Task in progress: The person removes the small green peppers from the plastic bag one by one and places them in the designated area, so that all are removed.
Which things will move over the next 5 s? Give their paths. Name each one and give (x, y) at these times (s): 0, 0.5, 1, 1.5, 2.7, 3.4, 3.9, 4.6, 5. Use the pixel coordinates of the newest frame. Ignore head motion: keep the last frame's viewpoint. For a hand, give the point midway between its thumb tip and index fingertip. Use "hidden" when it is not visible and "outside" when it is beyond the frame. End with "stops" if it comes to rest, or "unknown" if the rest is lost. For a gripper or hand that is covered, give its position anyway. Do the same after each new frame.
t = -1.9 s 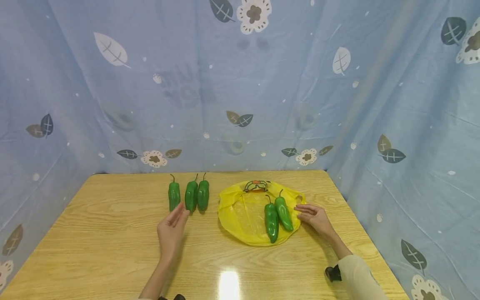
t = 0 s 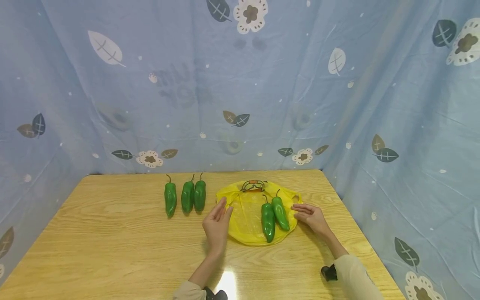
dark green pepper: (268, 221) (268, 221) (268, 221) (268, 221) (265, 217) (265, 217) (258, 213) (255, 209) (254, 204)
left hand: (229, 203) (241, 204) (252, 205) (264, 209) (267, 214) (265, 219) (259, 213) (255, 210) (254, 205)

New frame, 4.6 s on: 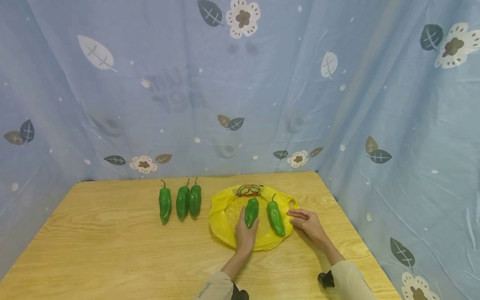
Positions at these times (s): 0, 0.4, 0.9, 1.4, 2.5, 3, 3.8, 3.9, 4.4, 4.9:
dark green pepper: (251, 212) (250, 208) (242, 207) (216, 201) (154, 199) (140, 205) (145, 210) (146, 210) (152, 208) (153, 207)
left hand: (251, 214) (250, 209) (243, 208) (215, 203) (153, 200) (139, 206) (143, 213) (144, 213) (148, 212) (150, 210)

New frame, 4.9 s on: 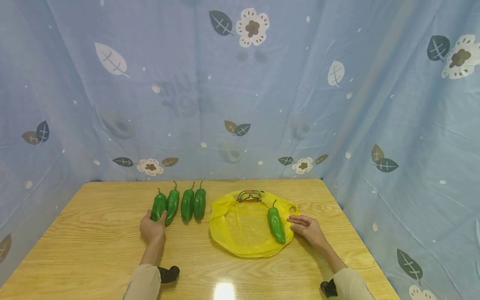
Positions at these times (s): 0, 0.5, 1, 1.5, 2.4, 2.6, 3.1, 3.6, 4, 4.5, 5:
left hand: (155, 213) (152, 211) (165, 210) (196, 214) (249, 220) (256, 221) (270, 221) (279, 227) (280, 232) stops

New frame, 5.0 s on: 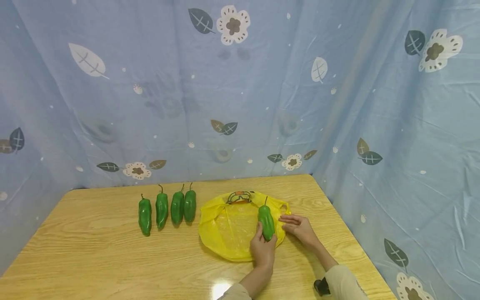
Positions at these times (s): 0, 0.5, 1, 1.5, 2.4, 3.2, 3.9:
light green pepper: (266, 223) (265, 220) (259, 214) (248, 212) (224, 209) (176, 206) (126, 210)
left hand: (268, 229) (265, 229) (259, 221) (248, 220) (223, 218) (175, 215) (122, 218)

